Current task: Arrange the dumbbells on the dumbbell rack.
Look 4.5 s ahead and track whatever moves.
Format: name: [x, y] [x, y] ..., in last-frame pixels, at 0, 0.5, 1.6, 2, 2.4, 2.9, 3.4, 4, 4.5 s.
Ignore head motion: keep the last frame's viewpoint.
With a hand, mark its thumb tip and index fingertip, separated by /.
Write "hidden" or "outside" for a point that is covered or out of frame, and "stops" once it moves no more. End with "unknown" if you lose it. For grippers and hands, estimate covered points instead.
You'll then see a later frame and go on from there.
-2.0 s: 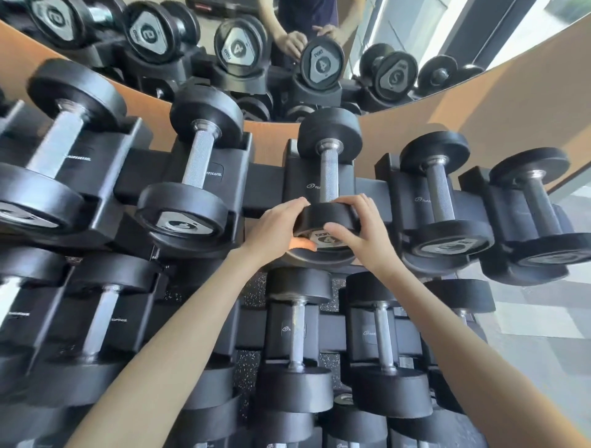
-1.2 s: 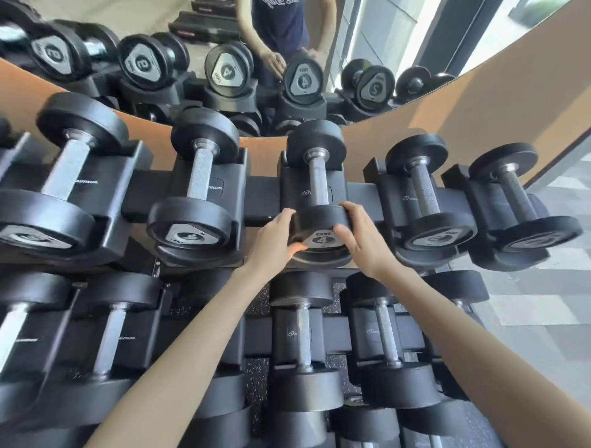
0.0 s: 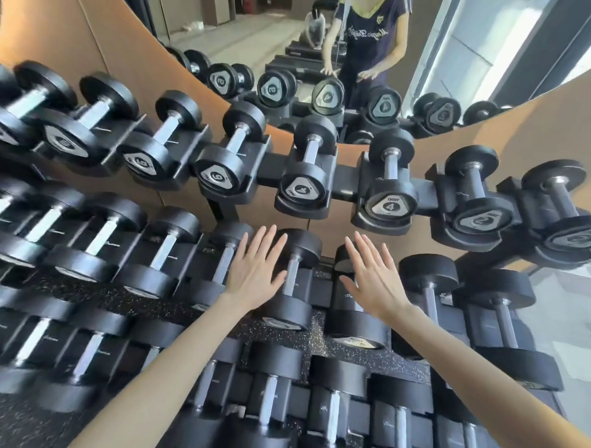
left hand: [283, 271]/[279, 240] [280, 195]/[281, 165] [301, 189]/[309, 159] [304, 181]/[306, 163] [295, 190]/[290, 174] [245, 237]/[244, 201] [174, 233]/[172, 198] [187, 186]/[185, 156] [213, 184]/[213, 161]
right hand: [346, 281]/[350, 243] [308, 184]/[314, 158] [318, 175]/[322, 171] [327, 175]/[328, 180] [320, 178]/[325, 178] [300, 246]/[316, 211] [238, 240]/[252, 202] [216, 179]/[225, 152] [199, 160]/[217, 151]

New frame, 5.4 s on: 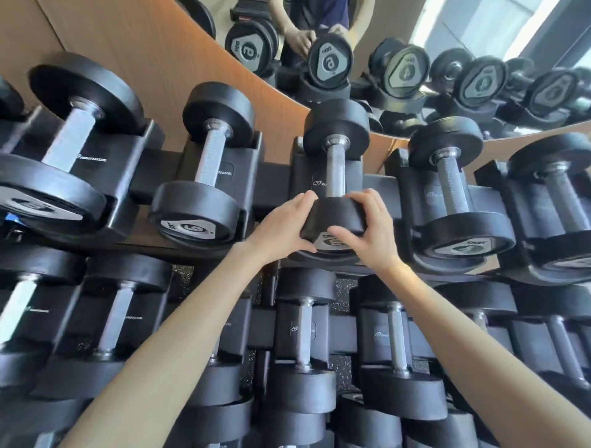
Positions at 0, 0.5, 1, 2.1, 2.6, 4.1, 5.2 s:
left hand: [318, 251]/[314, 209] [307, 245]/[310, 199] [214, 307]/[213, 246] [83, 299]/[76, 241] [186, 234]/[169, 186] [189, 205]/[195, 185] outside
right hand: [328, 220]/[345, 200] [339, 221]/[347, 202] [331, 301]/[361, 245] [157, 320]/[170, 259] [146, 212]/[186, 188] [205, 196]/[204, 183] [54, 328]/[98, 269]

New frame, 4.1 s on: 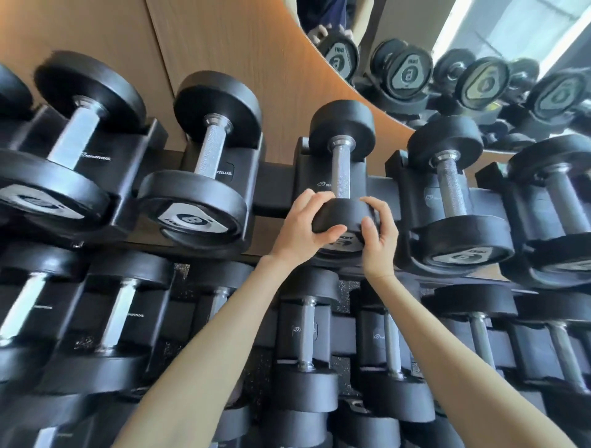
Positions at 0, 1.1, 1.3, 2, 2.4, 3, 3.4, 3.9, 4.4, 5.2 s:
left hand: [348, 223]/[336, 202] [153, 330]/[158, 271] [74, 395]/[97, 328] [115, 240]/[120, 198] [164, 208]/[164, 188] [180, 198]/[172, 172] [151, 195]/[158, 173] [167, 186]/[185, 171] [141, 187]/[166, 171] [152, 187]/[180, 173]
right hand: [361, 214]/[357, 202] [269, 341]/[299, 287] [186, 392]/[214, 333] [191, 226]/[201, 179] [140, 197]/[171, 174] [203, 184]/[229, 182] [153, 195]/[165, 170] [184, 186]/[202, 170] [195, 195]/[201, 177] [178, 186]/[205, 179]

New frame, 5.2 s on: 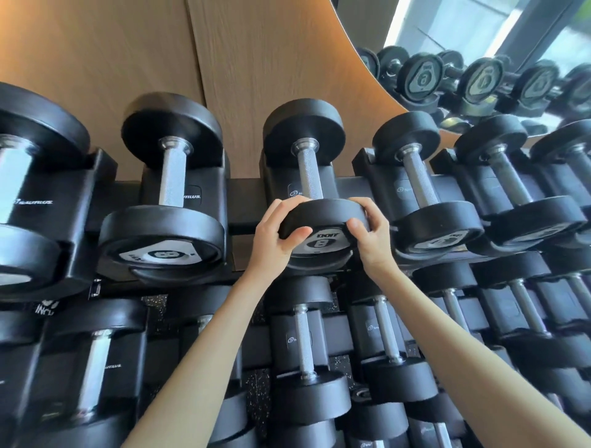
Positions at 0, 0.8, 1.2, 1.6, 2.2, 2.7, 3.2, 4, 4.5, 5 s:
left hand: [310, 219]/[310, 200] outside/[215, 395] outside/[118, 416] [88, 328]/[65, 272] [105, 240]/[118, 216] [108, 234]/[130, 217] [149, 219]/[149, 198] [114, 228]/[137, 212] [119, 225]/[135, 208] [126, 250]/[123, 226]
right hand: [341, 214]/[343, 202] [335, 417]/[343, 356] [292, 429]/[292, 365] [202, 310]/[210, 253] [92, 245]/[118, 207] [130, 228]/[156, 201] [193, 213]/[209, 201] [134, 225]/[164, 197] [150, 215]/[181, 199] [164, 230]/[187, 199]

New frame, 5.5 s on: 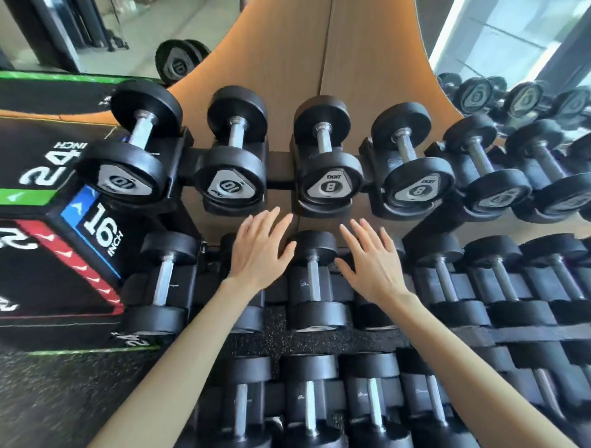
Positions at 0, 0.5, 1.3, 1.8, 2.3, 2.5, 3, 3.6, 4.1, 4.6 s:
left hand: [290, 242]/[285, 220] [228, 291]/[226, 266] [197, 171]/[200, 159] [199, 164]/[206, 159] [222, 158]/[219, 147] [224, 158]/[221, 147] [204, 171]/[207, 160] [234, 162]/[227, 149] [221, 165]/[218, 146] [221, 165]/[220, 142]
right hand: [339, 259]/[346, 227] [315, 294]/[318, 256] [211, 165]/[221, 142] [207, 166]/[223, 148] [234, 153]/[252, 151] [240, 155]/[256, 153] [199, 166]/[208, 146] [241, 152]/[249, 144] [240, 165]/[245, 150] [225, 159]/[234, 146]

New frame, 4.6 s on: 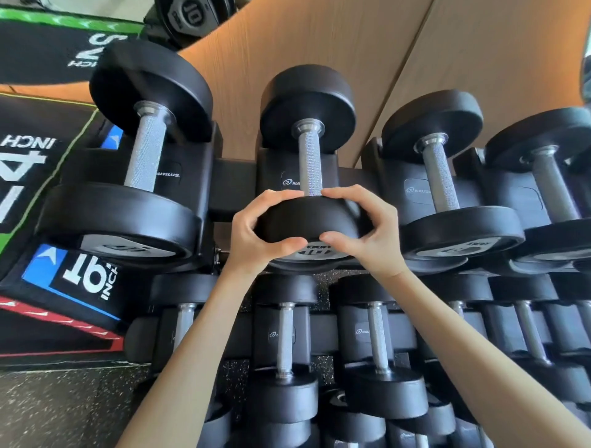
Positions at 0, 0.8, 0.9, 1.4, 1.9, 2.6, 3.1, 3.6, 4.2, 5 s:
black dumbbell marked 10: [146, 152] [146, 152] [146, 152] [146, 152] [146, 152] [146, 152] [146, 152] [144, 152] [150, 153] [158, 151]
left hand: [308, 235]/[307, 191] [309, 237]/[297, 196] [311, 235]/[298, 194] [323, 225]/[306, 190] [299, 238]/[275, 194] [53, 436]/[70, 352] [45, 369]/[46, 313] [45, 231]/[57, 187] [83, 232]/[55, 179] [99, 223]/[112, 169]
right hand: [317, 227]/[325, 193] [316, 236]/[322, 194] [323, 238]/[327, 197] [329, 227]/[333, 196] [325, 233]/[334, 195] outside/[253, 400] [197, 394]/[202, 335] [120, 231]/[132, 177] [60, 225]/[109, 185] [153, 213]/[179, 196]

